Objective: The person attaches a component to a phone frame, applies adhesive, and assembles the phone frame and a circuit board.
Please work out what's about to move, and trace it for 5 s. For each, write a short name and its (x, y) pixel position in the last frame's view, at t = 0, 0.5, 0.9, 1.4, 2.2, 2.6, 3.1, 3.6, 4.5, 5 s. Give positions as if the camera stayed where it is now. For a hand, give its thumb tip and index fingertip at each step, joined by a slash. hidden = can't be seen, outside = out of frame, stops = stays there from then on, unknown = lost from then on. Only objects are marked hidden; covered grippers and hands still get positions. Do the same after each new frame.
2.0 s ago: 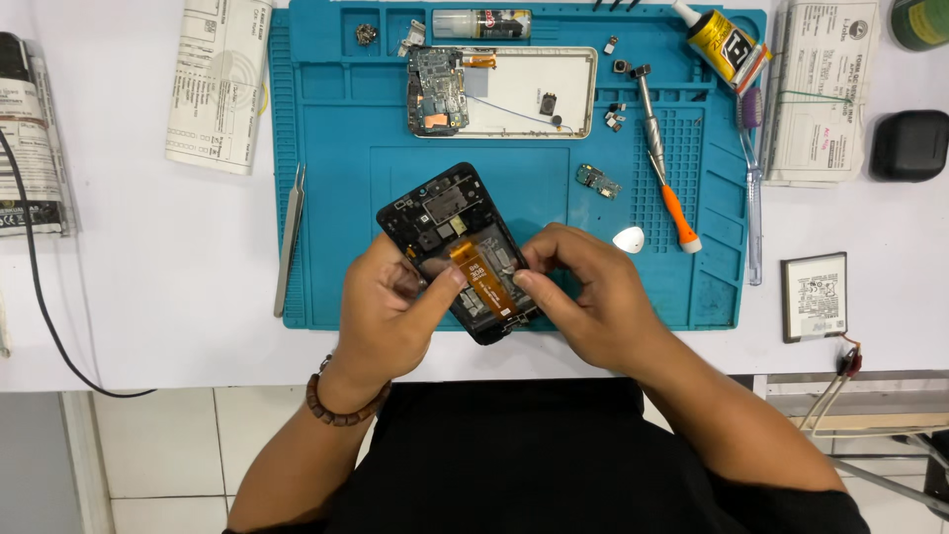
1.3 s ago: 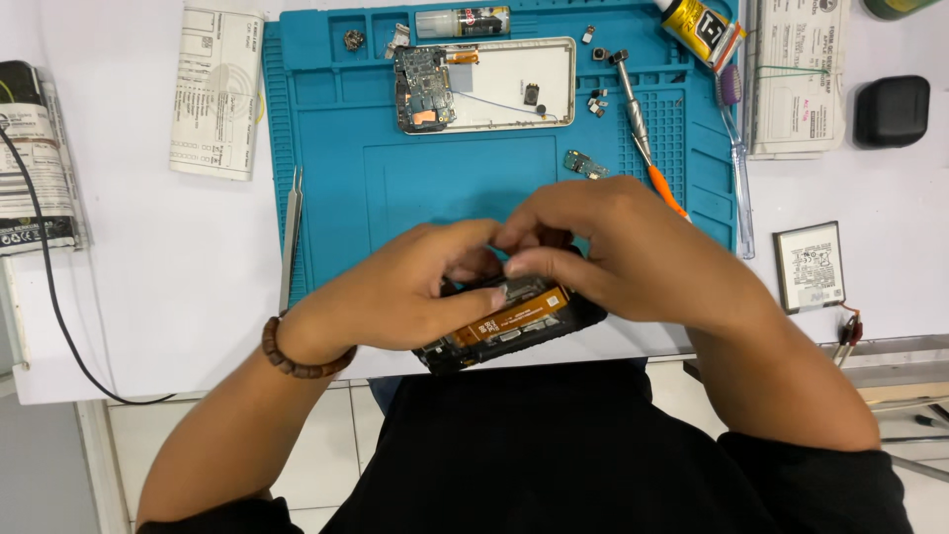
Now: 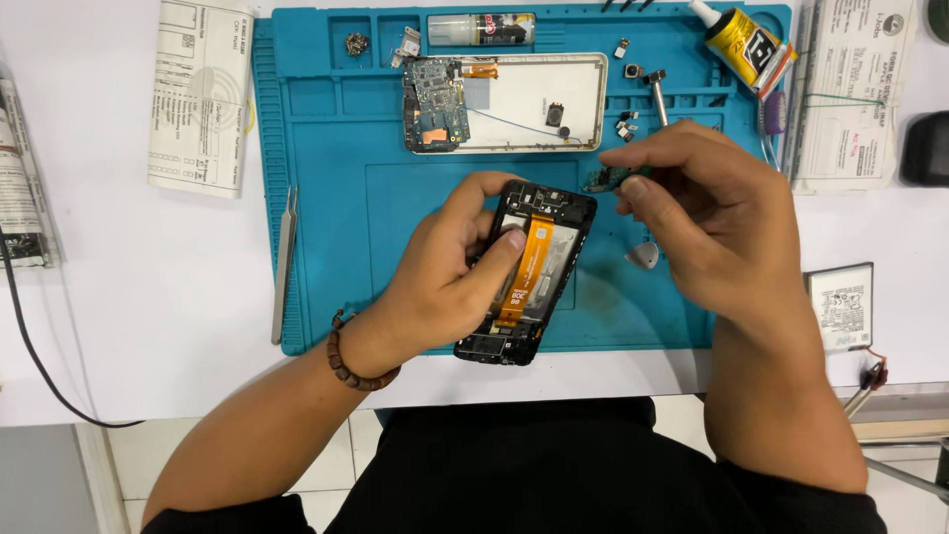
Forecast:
black phone frame with orange ribbon cable: (526, 273) (530, 273) (534, 277) (534, 280) (534, 280) (532, 281) (525, 286) (513, 283) stops
small green circuit board: (609, 179) (556, 201) (544, 211) (540, 214) (536, 218) (533, 219) (527, 224) (524, 224) (533, 223) (527, 230)
left hand: (520, 232)/(530, 199) (520, 232)/(524, 199) (525, 237)/(535, 200) (526, 241)/(536, 203) (529, 245)/(538, 204) (527, 244)/(540, 205) (521, 237)/(538, 217) (507, 226)/(513, 234) (503, 224)/(519, 218) (512, 230)/(508, 248)
right hand: (633, 179)/(609, 158) (586, 193)/(600, 195) (564, 210)/(575, 202) (560, 212)/(565, 208) (557, 209)/(562, 208) (553, 211)/(555, 211) (550, 220)/(549, 217) (547, 240)/(551, 225) (544, 242)/(553, 217) (544, 227)/(543, 220)

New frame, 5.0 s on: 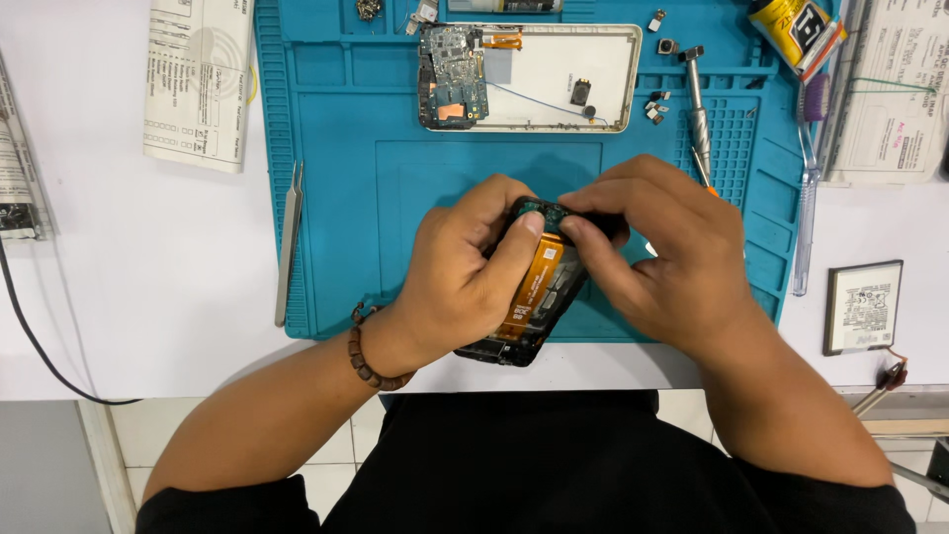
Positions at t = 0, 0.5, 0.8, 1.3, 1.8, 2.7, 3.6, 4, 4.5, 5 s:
black phone frame with orange ribbon cable: (537, 279) (550, 276) (551, 275) (547, 281) (542, 284) (540, 275) (477, 119) (478, 126) (477, 127) (500, 122)
small green circuit board: (553, 217) (556, 216) (557, 217) (556, 227) (554, 223) (577, 197) (560, 222) (573, 218) (578, 220) (593, 204)
left hand: (536, 216)/(530, 235) (544, 234)/(572, 214) (543, 232)/(565, 212) (544, 241)/(552, 233) (543, 235)/(545, 235) (544, 235)/(565, 172) (473, 156)/(451, 76) (467, 160)/(450, 98) (460, 171)/(447, 100) (478, 170)/(456, 88)
right hand: (570, 214)/(570, 207) (584, 214)/(590, 210) (584, 216)/(590, 208) (583, 228)/(584, 216) (577, 226)/(582, 219) (601, 203)/(601, 199) (549, 246)/(576, 172) (570, 242)/(587, 159) (582, 240)/(595, 159) (594, 232)/(613, 145)

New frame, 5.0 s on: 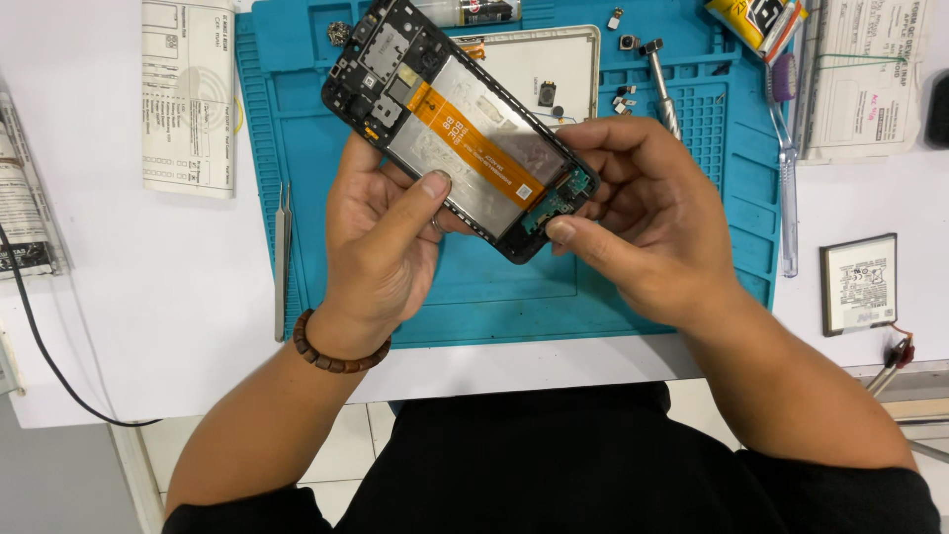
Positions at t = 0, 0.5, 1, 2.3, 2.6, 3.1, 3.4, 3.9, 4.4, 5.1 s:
black phone frame with orange ribbon cable: (458, 129) (448, 129) (449, 128) (504, 251) stops
small green circuit board: (556, 200) (562, 201) (564, 201) (579, 234) (580, 238) (578, 231) stops
yellow glue tube: (759, 16) (759, 16) (759, 16) (759, 16) (759, 16) outside (594, 300) (480, 364) (541, 270) (465, 231)
white glue cap: outside outside outside outside outside (584, 177) (509, 301) (394, 361) (351, 336) (344, 312)
left hand: (440, 176)/(416, 101) (435, 188)/(401, 118) (447, 197)/(405, 126) (450, 243)/(446, 219) (485, 303)/(451, 219) (384, 269)/(361, 213) (461, 352)/(454, 312) (397, 334)/(399, 366) (340, 325)/(376, 348) (357, 310)/(376, 301)
right hand: (553, 226)/(565, 142) (563, 210)/(563, 144) (561, 206)/(555, 176) (585, 257)/(583, 218) (589, 254)/(580, 200) outside (588, 321)/(567, 267) (469, 383)/(466, 348) (524, 288)/(550, 251) (458, 235)/(460, 214)

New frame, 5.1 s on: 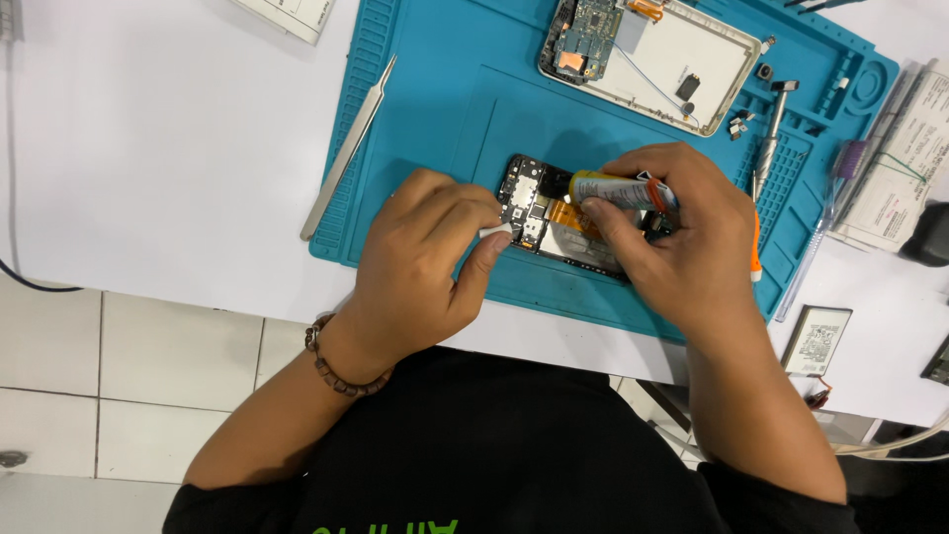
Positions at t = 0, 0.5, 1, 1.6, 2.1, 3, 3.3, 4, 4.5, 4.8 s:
yellow glue tube: (617, 191) (616, 191) (613, 191) (616, 192) (616, 192) (625, 190) (623, 190) (619, 193) (705, 277) (727, 285)
white glue cap: (495, 231) (513, 254) (515, 255) (518, 255) (518, 252) (518, 252) (518, 252) (519, 254) (591, 279) (647, 295)
left hand: (504, 234)/(499, 231) (520, 253)/(512, 246) (522, 256)/(513, 248) (524, 256)/(514, 247) (523, 255)/(514, 247) (522, 254)/(513, 247) (524, 254)/(514, 250) (523, 256)/(514, 248) (575, 280)/(581, 268) (614, 290)/(615, 284)
right hand: (596, 192)/(612, 172) (598, 191)/(608, 172) (595, 191)/(606, 171) (598, 191)/(609, 173) (596, 194)/(607, 176) (602, 189)/(611, 174) (604, 189)/(614, 171) (599, 195)/(611, 174) (682, 293)/(677, 251) (701, 296)/(681, 261)

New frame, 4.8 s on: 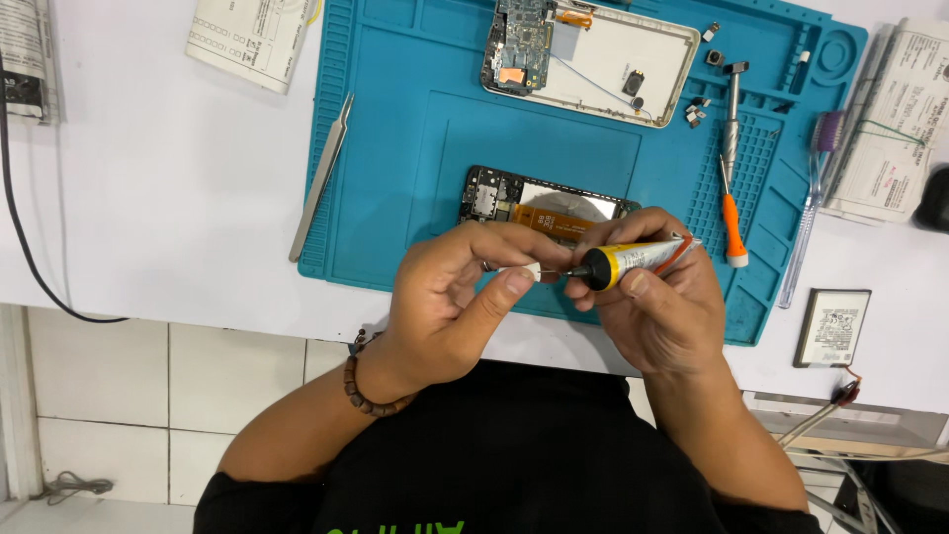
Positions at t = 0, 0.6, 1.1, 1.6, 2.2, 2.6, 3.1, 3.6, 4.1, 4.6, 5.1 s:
yellow glue tube: (638, 261) (647, 271) (668, 274) (824, 177) (939, 157) (913, 241) (885, 250) hidden hidden hidden (859, 228)
white glue cap: (523, 271) (533, 279) (570, 262) (799, 127) outside (938, 183) (827, 233) hidden hidden hidden hidden
small round black vibration motor: (638, 102) (638, 102) (638, 102) (638, 102) (638, 102) (638, 102) (638, 102) (638, 102) (651, 142) (666, 188) (684, 239)
left hand: (525, 275)/(528, 270) (541, 276)/(543, 276) (565, 306)/(571, 211) (515, 253)/(519, 196) (499, 235)/(505, 199) (501, 231)/(509, 196) (505, 229)/(509, 201) (502, 234)/(513, 206) (469, 220)/(477, 193) (450, 215)/(462, 185) (465, 227)/(473, 207)
right hand: (630, 277)/(616, 246) (628, 288)/(618, 251) (628, 290)/(645, 254) (788, 185)/(827, 145) outside (934, 226)/outside (880, 251)/(855, 235) (753, 142)/(749, 126) (657, 96)/(633, 104) (656, 92)/(657, 89) (686, 226)/(695, 238)

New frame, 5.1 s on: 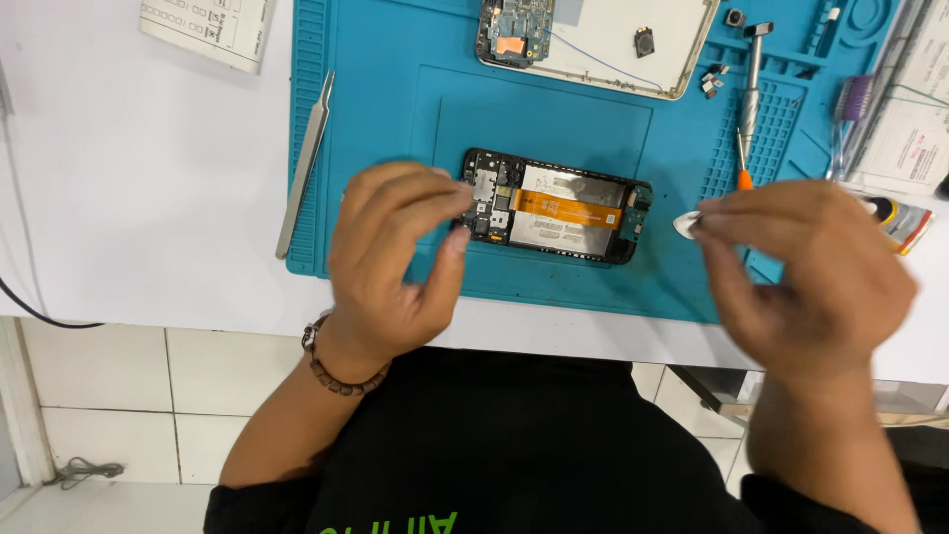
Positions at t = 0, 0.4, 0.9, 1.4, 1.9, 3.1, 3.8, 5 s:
small round black vibration motor: (697, 225) (559, 266) (494, 222) (515, 171) (523, 167) (526, 162) (527, 162) hidden
left hand: (459, 225)/(468, 202) (554, 273)/(554, 260) (490, 218)/(488, 224) (512, 168)/(503, 174) (523, 160)/(517, 166) (522, 160)/(515, 163) (520, 157)/(514, 160) (539, 215)/(528, 182)
right hand: (702, 214)/(712, 227) (558, 275)/(571, 274) (565, 289)/(579, 282) (578, 278)/(583, 276) (576, 276)/(581, 270) (571, 274)/(577, 268) (571, 273)/(578, 268) (591, 287)/(599, 278)

